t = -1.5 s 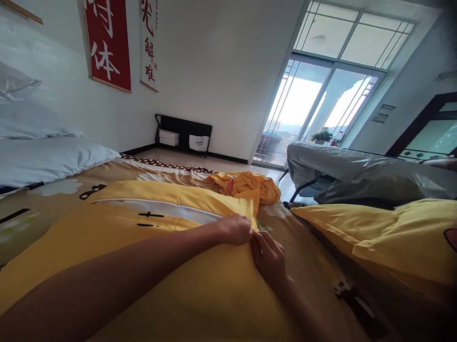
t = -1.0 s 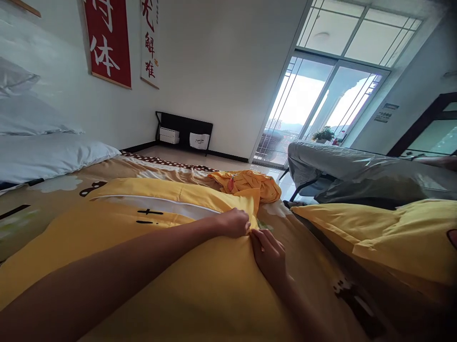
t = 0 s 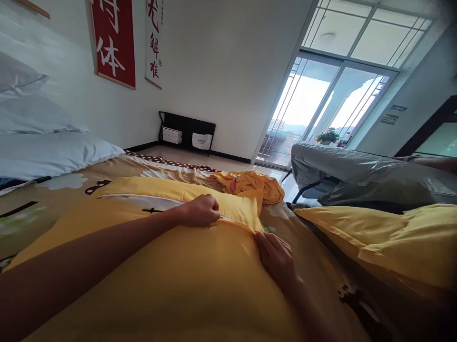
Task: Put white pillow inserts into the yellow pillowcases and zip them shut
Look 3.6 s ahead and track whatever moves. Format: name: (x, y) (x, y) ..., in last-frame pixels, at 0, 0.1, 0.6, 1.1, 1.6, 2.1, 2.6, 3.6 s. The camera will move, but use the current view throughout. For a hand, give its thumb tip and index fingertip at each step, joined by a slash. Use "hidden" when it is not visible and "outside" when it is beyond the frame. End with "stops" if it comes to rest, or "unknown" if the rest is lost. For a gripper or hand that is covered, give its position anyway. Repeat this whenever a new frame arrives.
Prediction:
left hand: (217, 217)/(213, 223) (212, 215)/(206, 222) (210, 209)/(207, 214) (197, 213)/(193, 220) (168, 206)/(160, 215) (168, 208)/(158, 218) (157, 215)/(146, 223) (78, 199)/(71, 208)
right hand: (257, 239)/(253, 235) (256, 238)/(252, 235) (214, 216)/(212, 217) (217, 232)/(211, 236) (210, 227)/(203, 229) (176, 224)/(166, 225) (166, 238)/(158, 233) (178, 243)/(148, 236)

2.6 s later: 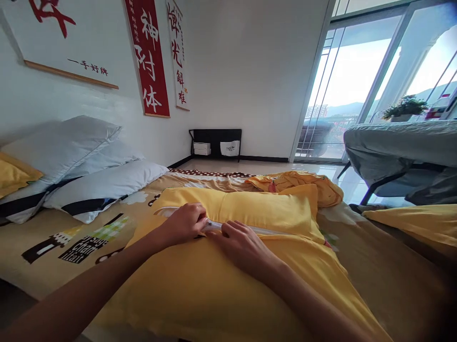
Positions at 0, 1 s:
left hand: (207, 220)/(200, 226) (153, 209)/(149, 216)
right hand: (218, 240)/(210, 236) (228, 245)/(203, 239)

